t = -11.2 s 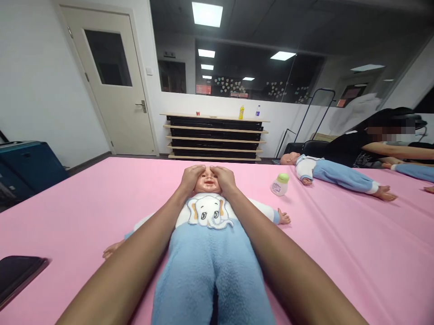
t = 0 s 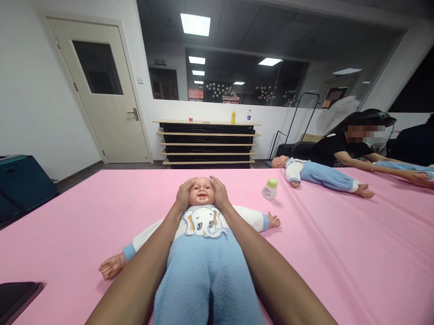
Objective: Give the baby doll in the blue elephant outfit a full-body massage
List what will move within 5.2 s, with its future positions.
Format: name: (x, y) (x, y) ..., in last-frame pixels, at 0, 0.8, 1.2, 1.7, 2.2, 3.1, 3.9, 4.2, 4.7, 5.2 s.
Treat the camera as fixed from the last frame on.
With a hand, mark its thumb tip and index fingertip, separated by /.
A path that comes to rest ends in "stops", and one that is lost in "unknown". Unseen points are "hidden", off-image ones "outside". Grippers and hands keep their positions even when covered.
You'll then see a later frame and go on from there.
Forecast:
right hand: (212, 180)/(209, 178) (202, 201)/(212, 181) (203, 202)/(213, 181) (209, 196)/(213, 179) (210, 196)/(213, 180) (206, 201)/(215, 179) (210, 196)/(214, 180) (208, 199)/(215, 179) (208, 198)/(214, 180) (214, 191)/(213, 179)

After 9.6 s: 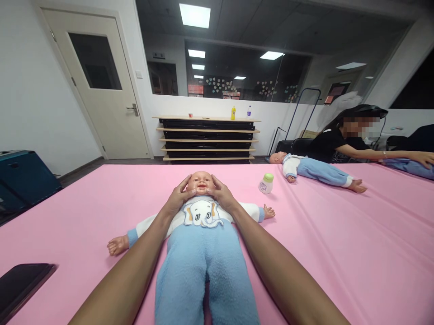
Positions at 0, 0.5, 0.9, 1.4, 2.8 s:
baby doll in blue elephant outfit: (204, 237) (204, 236) (203, 237) (202, 237) (197, 246)
left hand: (196, 189)/(192, 175) (187, 186)/(188, 183) (176, 211)/(172, 212) (148, 222)/(147, 219) (270, 208)/(268, 205)
right hand: (208, 189)/(212, 174) (217, 187)/(214, 183) (234, 205)/(235, 208) (263, 211)/(259, 202) (271, 202)/(266, 202)

